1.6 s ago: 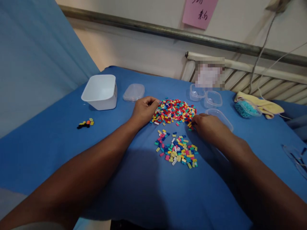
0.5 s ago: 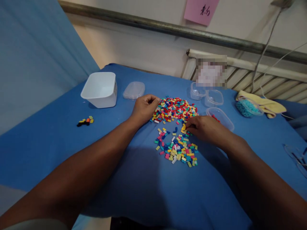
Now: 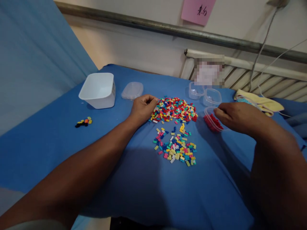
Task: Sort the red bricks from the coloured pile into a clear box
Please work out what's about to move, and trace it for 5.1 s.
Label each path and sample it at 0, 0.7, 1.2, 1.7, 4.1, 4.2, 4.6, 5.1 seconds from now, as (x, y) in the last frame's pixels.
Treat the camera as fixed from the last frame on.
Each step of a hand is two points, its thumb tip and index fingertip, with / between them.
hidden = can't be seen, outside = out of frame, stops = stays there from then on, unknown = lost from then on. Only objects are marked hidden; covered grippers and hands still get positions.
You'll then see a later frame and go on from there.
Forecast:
left hand: (158, 100)/(157, 104) (158, 100)/(158, 104) (158, 100)/(158, 104) (158, 100)/(158, 104) (162, 112)/(163, 114) (163, 115)/(164, 117) (166, 121)/(162, 123) (164, 125)/(163, 125)
right hand: (215, 112)/(222, 120) (191, 124)/(186, 126) (190, 125)/(186, 125) (190, 129)/(187, 130) unknown

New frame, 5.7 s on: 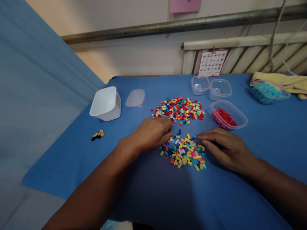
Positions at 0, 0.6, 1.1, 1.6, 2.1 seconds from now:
left hand: (170, 135)/(169, 133) (180, 131)/(180, 132) (226, 111)/(227, 107) (200, 116)/(199, 117) (200, 119)/(201, 120)
right hand: (204, 145)/(197, 141) (200, 149)/(194, 146) (200, 146)/(195, 146) stops

